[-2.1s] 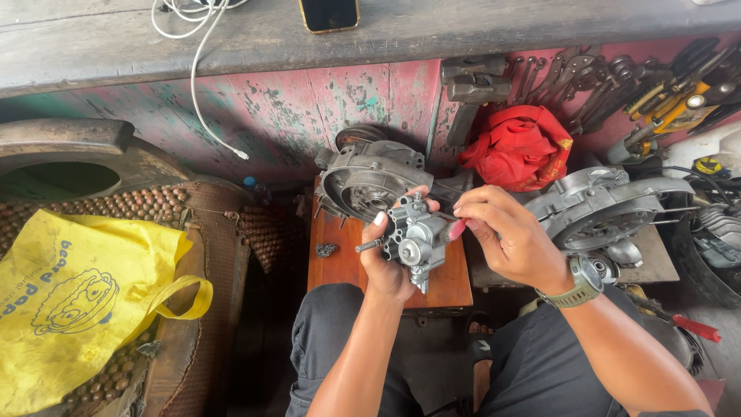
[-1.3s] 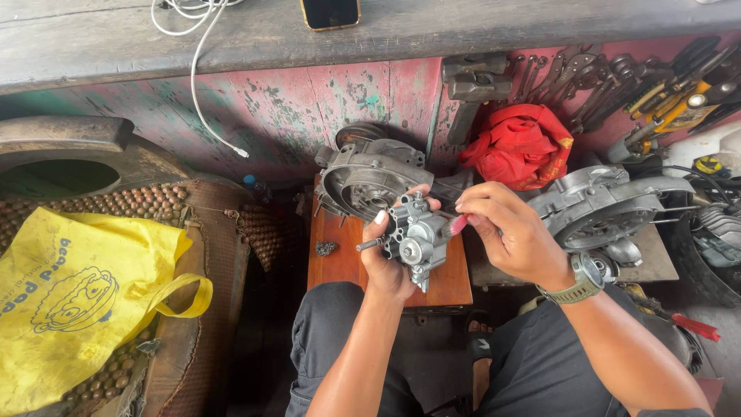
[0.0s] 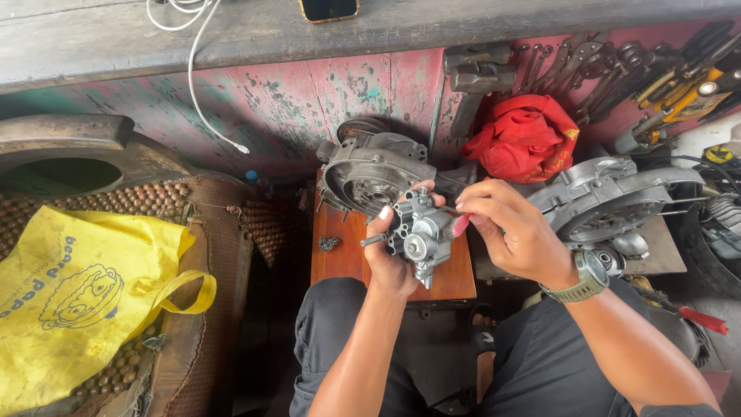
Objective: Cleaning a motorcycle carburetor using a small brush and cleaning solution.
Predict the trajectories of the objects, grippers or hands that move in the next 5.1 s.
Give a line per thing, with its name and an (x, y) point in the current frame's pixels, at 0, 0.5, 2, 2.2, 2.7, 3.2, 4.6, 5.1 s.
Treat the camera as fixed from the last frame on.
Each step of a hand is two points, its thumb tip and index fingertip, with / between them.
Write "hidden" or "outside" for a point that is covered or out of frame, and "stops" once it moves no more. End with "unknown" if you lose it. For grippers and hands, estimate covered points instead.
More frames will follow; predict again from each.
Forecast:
right hand: (468, 212)/(454, 210) (472, 206)/(458, 204) (467, 212)/(453, 210) (471, 209)/(457, 208) (469, 214)/(456, 213) (470, 208)/(456, 206) (472, 210)/(458, 206) (476, 203)/(463, 198)

